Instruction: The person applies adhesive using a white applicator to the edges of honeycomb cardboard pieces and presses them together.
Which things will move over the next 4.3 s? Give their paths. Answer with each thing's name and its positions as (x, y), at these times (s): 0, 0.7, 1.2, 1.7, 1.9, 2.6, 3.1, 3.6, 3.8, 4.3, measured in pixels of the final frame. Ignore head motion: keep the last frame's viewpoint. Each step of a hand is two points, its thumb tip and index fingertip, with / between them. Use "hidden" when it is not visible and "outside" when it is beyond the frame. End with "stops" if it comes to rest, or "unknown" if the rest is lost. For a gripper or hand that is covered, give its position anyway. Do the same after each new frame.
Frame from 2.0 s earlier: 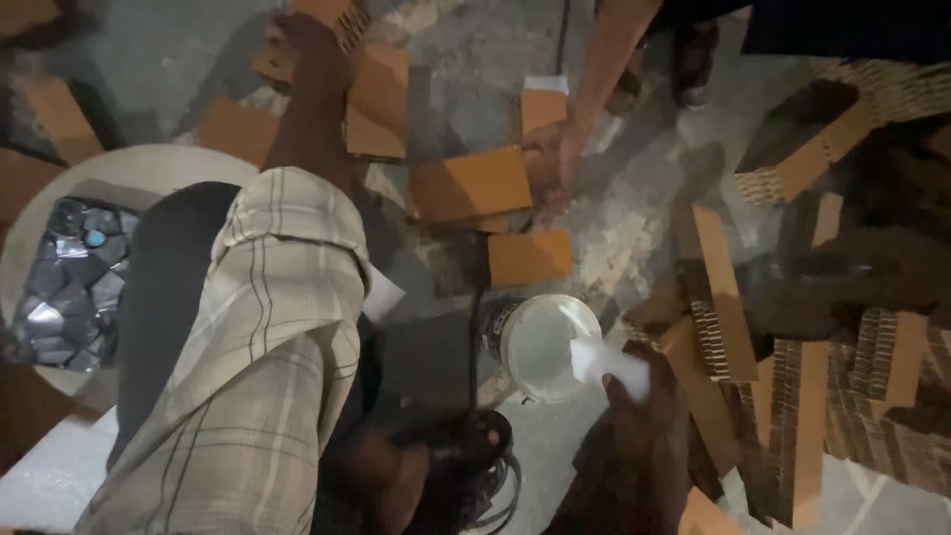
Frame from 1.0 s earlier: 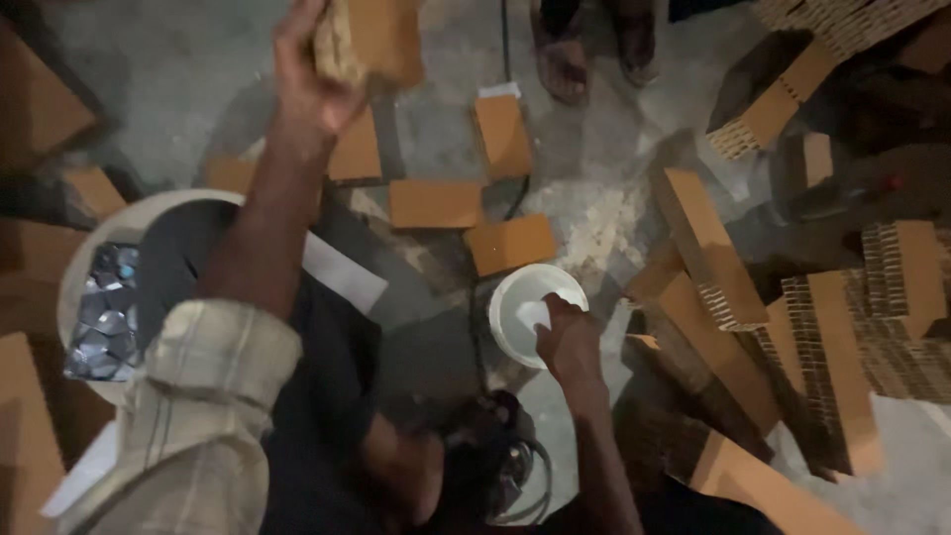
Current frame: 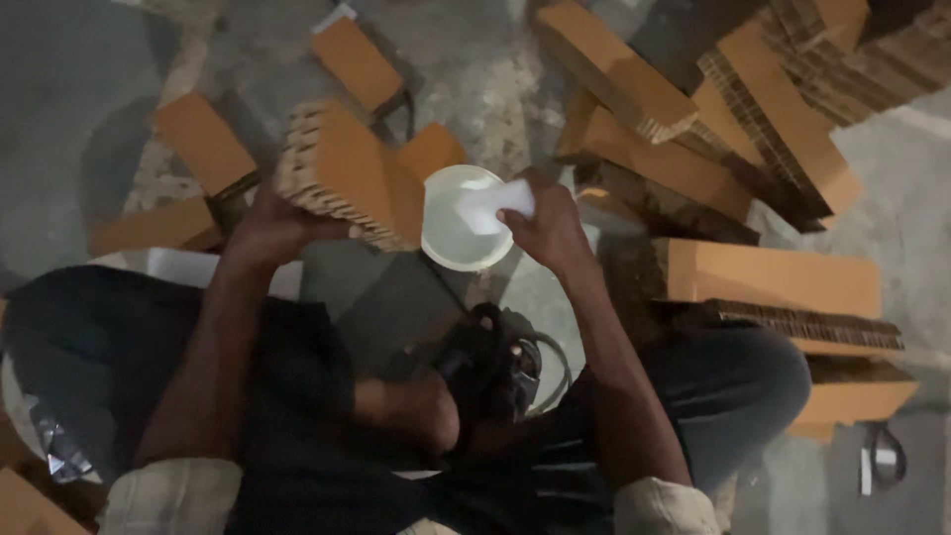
white foam applicator: (495, 205) (446, 202) (447, 198) (457, 199) (477, 202) (413, 181) (481, 206) (408, 182) (389, 206) (417, 270)
honeycomb cardboard block: (351, 175) (369, 208) (378, 217) (387, 220) (390, 223) (400, 229) (389, 221) (394, 231) (394, 246) (390, 217)
left hand: (359, 228)/(347, 147) (382, 262)/(328, 160) (356, 261)/(337, 165) (356, 260)/(339, 170) (357, 261)/(336, 169) (377, 257)/(362, 187) (377, 250)/(352, 189) (377, 255)/(359, 179) (370, 257)/(362, 176) (377, 253)/(356, 184)
right hand: (501, 213)/(516, 188) (450, 202)/(470, 184) (445, 198)/(468, 171) (458, 202)/(482, 168) (479, 203)/(506, 174) (409, 179)/(423, 144) (481, 200)/(502, 178) (404, 178)/(425, 160) (388, 213)/(404, 180) (431, 284)/(412, 254)

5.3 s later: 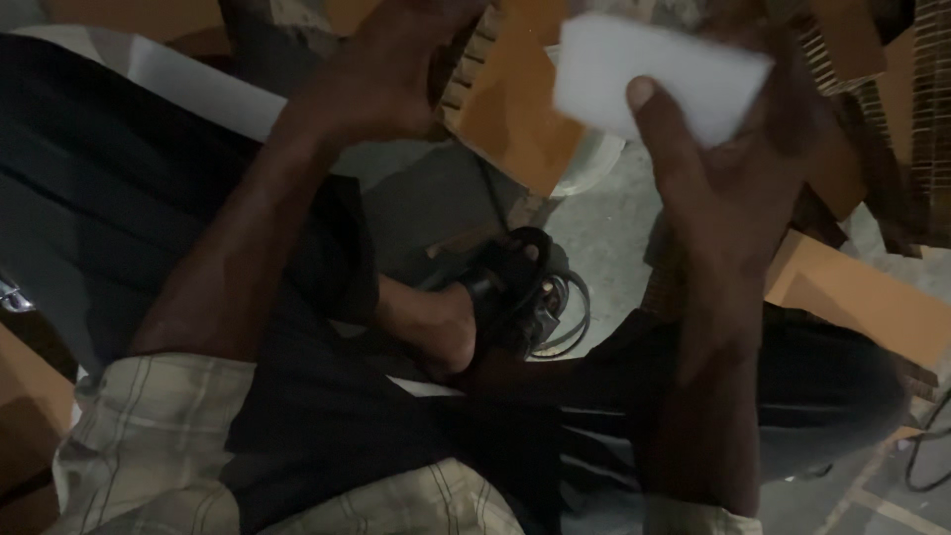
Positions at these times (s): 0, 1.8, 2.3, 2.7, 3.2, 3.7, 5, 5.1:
white foam applicator: (658, 82) (578, 171) (632, 129) (604, 144) (565, 151) (611, 156) (653, 154) (669, 150)
honeycomb cardboard block: (513, 101) (521, 90) (511, 104) (472, 69) (479, 74) (480, 74) (496, 77) (501, 74)
left hand: (486, 132)/(510, 4) (471, 111)/(457, 40) (469, 115)/(469, 38) (392, 84)/(386, 32) (410, 83)/(397, 22) (411, 104)/(417, 8) (449, 113)/outside (447, 119)/outside
right hand: (650, 102)/(748, 23) (570, 188)/(599, 154) (617, 137)/(656, 114) (612, 157)/(631, 116) (578, 165)/(579, 129) (619, 176)/(630, 142) (656, 164)/(680, 147) (674, 166)/(689, 151)

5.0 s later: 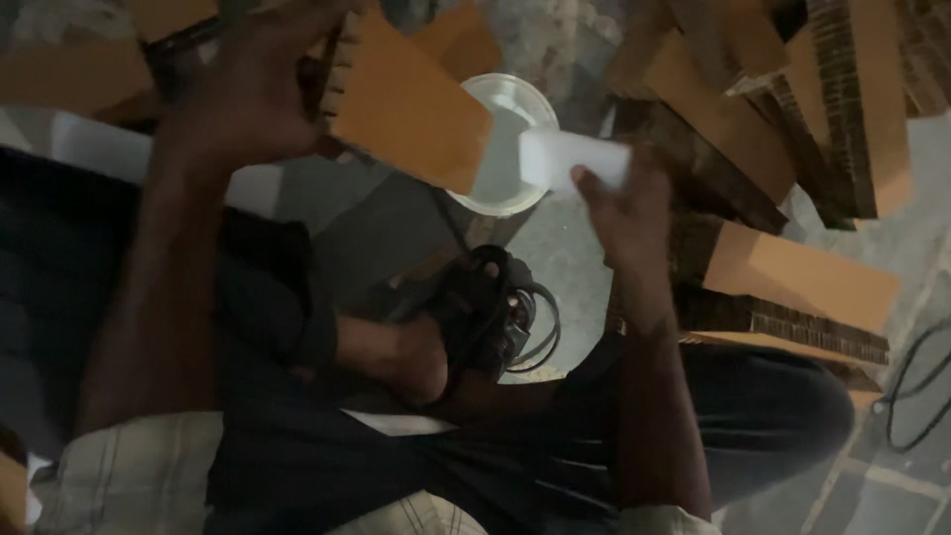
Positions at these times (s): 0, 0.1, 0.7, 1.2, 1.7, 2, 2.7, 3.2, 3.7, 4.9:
white foam applicator: (574, 160) (586, 155) (496, 143) (531, 180) (518, 181) (534, 184) (535, 140) (547, 144) (537, 139) (539, 182)
left hand: (367, 142)/outside (367, 148)/(378, 4) (371, 143)/(384, 4) (371, 147)/(383, 13) (372, 151)/(383, 18) (368, 152)/(375, 11) (366, 148)/(376, 33) (373, 149)/(382, 32) (378, 143)/(381, 44) (358, 140)/(350, 77)
right hand: (577, 169)/(597, 151) (592, 169)/(605, 154) (501, 156)/(526, 122) (533, 193)/(558, 163) (524, 200)/(541, 166) (541, 204)/(555, 173) (536, 170)/(553, 140) (542, 163)/(570, 128) (533, 142)/(561, 114) (533, 200)/(567, 179)

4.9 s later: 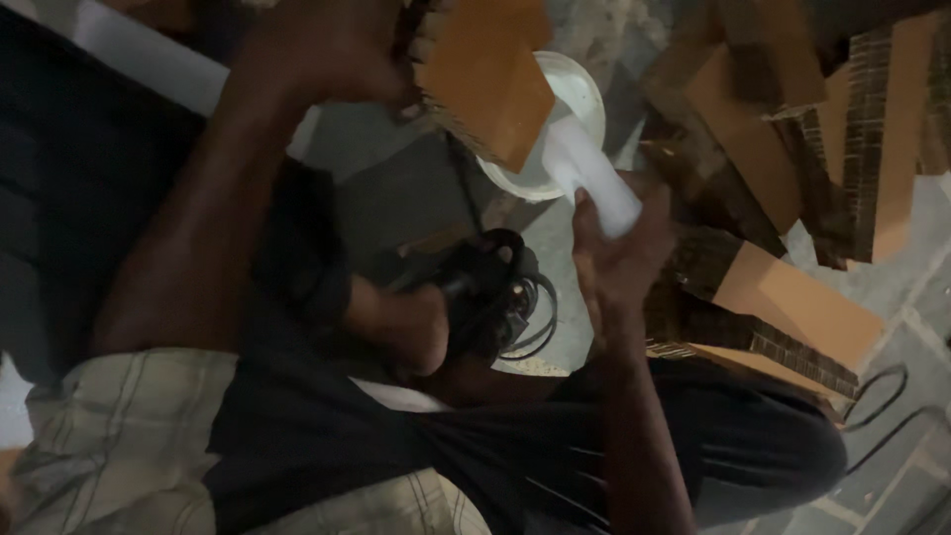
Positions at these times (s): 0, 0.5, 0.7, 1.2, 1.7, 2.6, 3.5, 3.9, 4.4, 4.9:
white foam applicator: (591, 177) (583, 149) (600, 134) (597, 81) (602, 53) (541, 120) (522, 137) (544, 170) (566, 108) (609, 169)
honeycomb cardboard block: (481, 82) (479, 75) (489, 74) (492, 93) (496, 97) (477, 43) (499, 42) (502, 63) (497, 98) (503, 72)
left hand: (411, 100)/(416, 31) (421, 97)/(440, 1) (432, 101)/outside (456, 109)/outside (461, 105)/outside (454, 101)/outside (463, 97)/outside (469, 98)/outside (462, 101)/outside (465, 92)/outside
right hand: (582, 195)/(620, 180) (573, 164)/(608, 138) (594, 133)/(631, 118) (605, 72)/(626, 67) (611, 45)/(636, 41) (534, 115)/(586, 91) (512, 154)/(558, 106) (541, 187)/(565, 142) (570, 122)/(587, 86) (627, 200)/(618, 166)

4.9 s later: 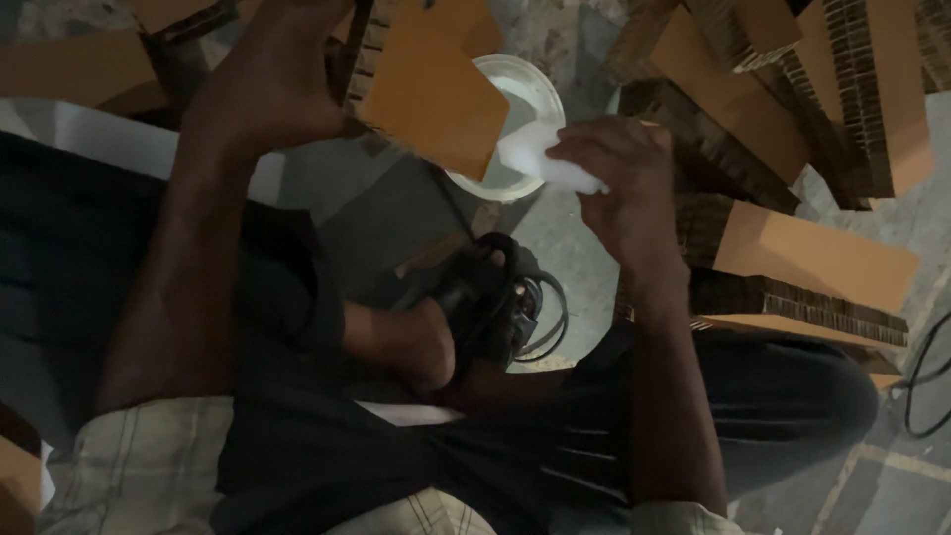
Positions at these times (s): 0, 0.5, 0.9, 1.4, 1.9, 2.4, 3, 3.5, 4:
white foam applicator: (551, 158) (507, 178) (461, 139) (489, 25) (556, 132) (531, 155) (545, 70) (652, 92) (633, 90)
honeycomb cardboard block: (425, 92) (430, 91) (420, 71) (431, 99) (426, 88) (427, 85) (431, 101) (425, 17) (431, 43)
left hand: (397, 118)/outside (408, 124)/outside (395, 133)/(394, 8) (404, 123)/outside (398, 124)/outside (399, 127)/outside (408, 130)/(402, 18) (362, 91)/outside (370, 108)/outside
right hand: (579, 183)/(557, 153) (511, 193)/(507, 163) (466, 147)/(469, 106) (485, 37)/outside (555, 127)/(580, 118) (529, 148)/(553, 143) (546, 54)/(575, 44) (671, 91)/(711, 84) (636, 92)/(690, 81)

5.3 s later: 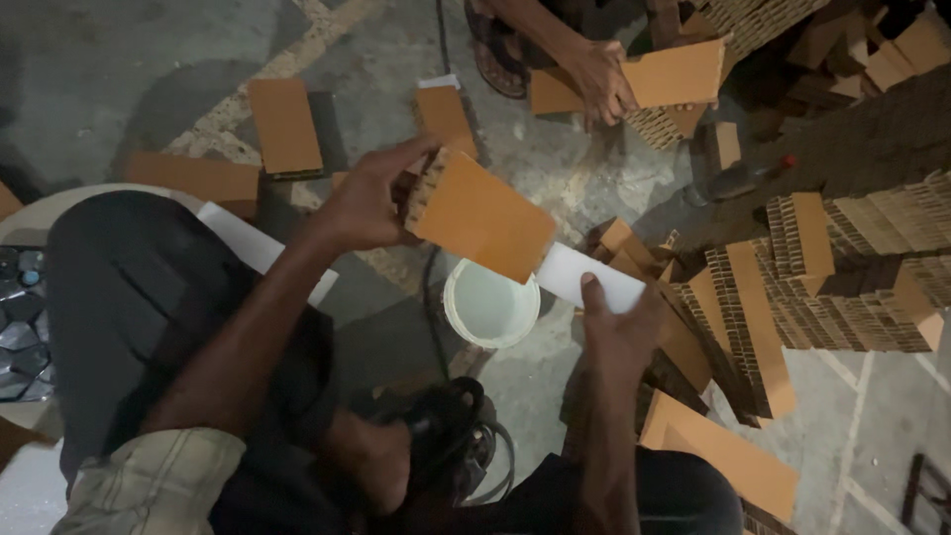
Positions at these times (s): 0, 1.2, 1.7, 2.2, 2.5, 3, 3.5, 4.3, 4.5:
white foam applicator: (590, 281) (546, 223) (628, 216) (664, 239) (635, 241) (602, 238) (605, 243) (698, 334) (692, 338)
honeycomb cardboard block: (481, 215) (458, 220) (398, 87) (382, 170) stops
left hand: (437, 235)/(445, 136) (444, 238)/(456, 153) (373, 143)/(319, 58) (369, 187)/(341, 157) (362, 202)/(333, 195) (347, 191)/(309, 195) (364, 132)/(356, 126) (67, 363)/(82, 331) (146, 319)/(146, 286)
right hand: (590, 278)/(623, 282) (545, 215)/(581, 215) (623, 217)/(692, 227) (668, 244)/(695, 229) (638, 244)/(693, 228) (602, 239)/(640, 235) (604, 242)/(632, 223) (655, 321)/(685, 301) (632, 312)/(664, 287)

